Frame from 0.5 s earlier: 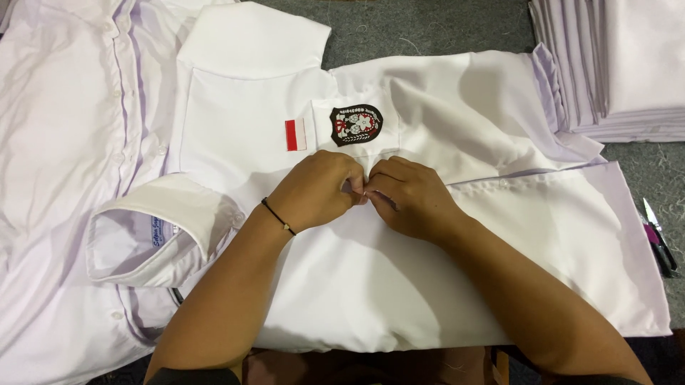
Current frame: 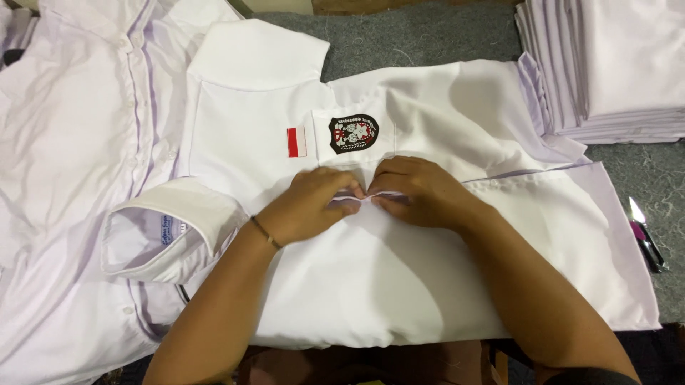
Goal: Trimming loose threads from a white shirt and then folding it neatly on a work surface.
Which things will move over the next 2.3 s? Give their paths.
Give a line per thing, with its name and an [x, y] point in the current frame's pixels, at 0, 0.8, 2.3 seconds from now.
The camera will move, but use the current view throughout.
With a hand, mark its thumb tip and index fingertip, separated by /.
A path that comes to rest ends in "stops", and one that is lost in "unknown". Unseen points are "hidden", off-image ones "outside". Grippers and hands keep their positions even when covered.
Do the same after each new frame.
white shirt with badge and flag patch: [398, 200] [378, 217] [355, 246]
left hand: [355, 208]/[359, 196] [195, 304]/[147, 294] [233, 270]/[247, 232]
right hand: [377, 197]/[377, 194] [607, 251]/[623, 235] [538, 214]/[534, 182]

